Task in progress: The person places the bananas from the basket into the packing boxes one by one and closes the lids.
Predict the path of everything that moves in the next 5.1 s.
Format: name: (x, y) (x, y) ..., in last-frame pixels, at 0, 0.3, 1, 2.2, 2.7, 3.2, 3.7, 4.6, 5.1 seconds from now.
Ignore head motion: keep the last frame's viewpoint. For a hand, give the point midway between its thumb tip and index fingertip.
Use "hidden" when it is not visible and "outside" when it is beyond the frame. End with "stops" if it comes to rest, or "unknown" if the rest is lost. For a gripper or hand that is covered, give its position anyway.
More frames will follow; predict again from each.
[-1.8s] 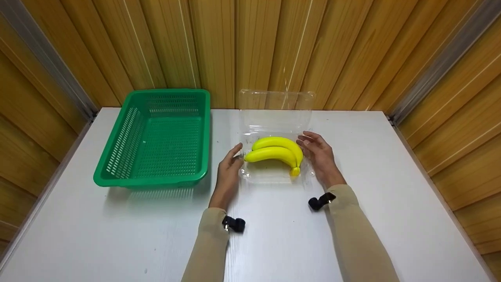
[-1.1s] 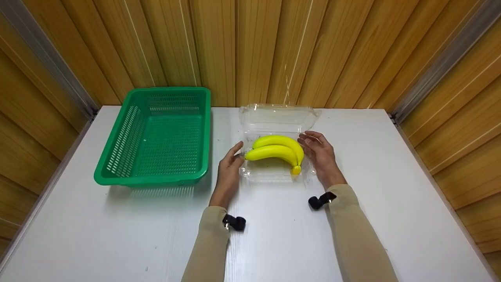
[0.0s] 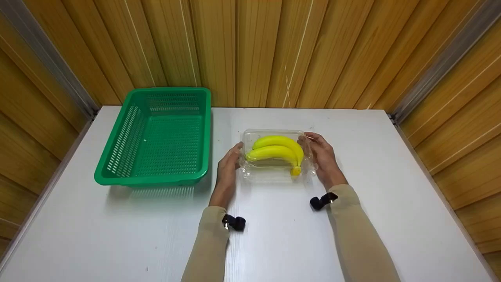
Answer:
right hand: (309, 138) (312, 139) (316, 149) (313, 159) (313, 158) (313, 159) (312, 159) (313, 158) (315, 155)

